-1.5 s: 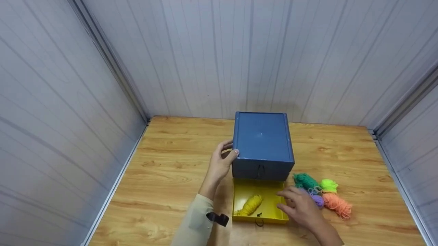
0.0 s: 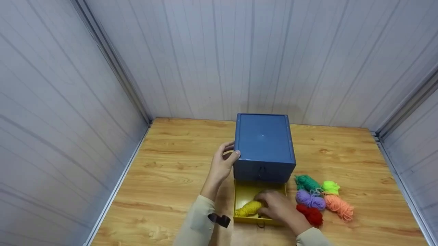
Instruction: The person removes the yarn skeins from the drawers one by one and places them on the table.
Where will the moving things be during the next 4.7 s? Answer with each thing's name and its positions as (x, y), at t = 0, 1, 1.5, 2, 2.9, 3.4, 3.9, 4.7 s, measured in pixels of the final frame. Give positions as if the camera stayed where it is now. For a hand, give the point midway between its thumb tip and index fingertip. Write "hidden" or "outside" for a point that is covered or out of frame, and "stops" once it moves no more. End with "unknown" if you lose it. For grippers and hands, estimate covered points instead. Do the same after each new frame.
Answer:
yellow yarn skein: (249, 208) (258, 202) (273, 199) (293, 200) (333, 213) (341, 222) stops
right hand: (254, 204) (261, 200) (276, 198) (297, 199) (338, 212) (346, 220) (346, 220) (317, 208)

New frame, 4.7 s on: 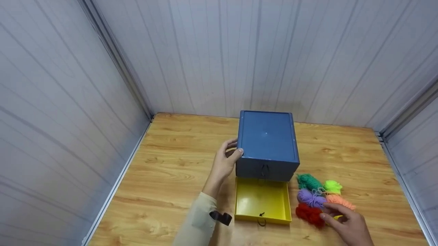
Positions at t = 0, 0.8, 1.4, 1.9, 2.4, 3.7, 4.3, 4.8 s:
yellow plastic drawer: (263, 201) (263, 201) (263, 201) (263, 201) (263, 201) (262, 194) (263, 189) (262, 186)
right hand: (320, 207) (289, 216) (273, 229) (262, 231) (260, 228) (258, 218) (259, 209) (259, 201)

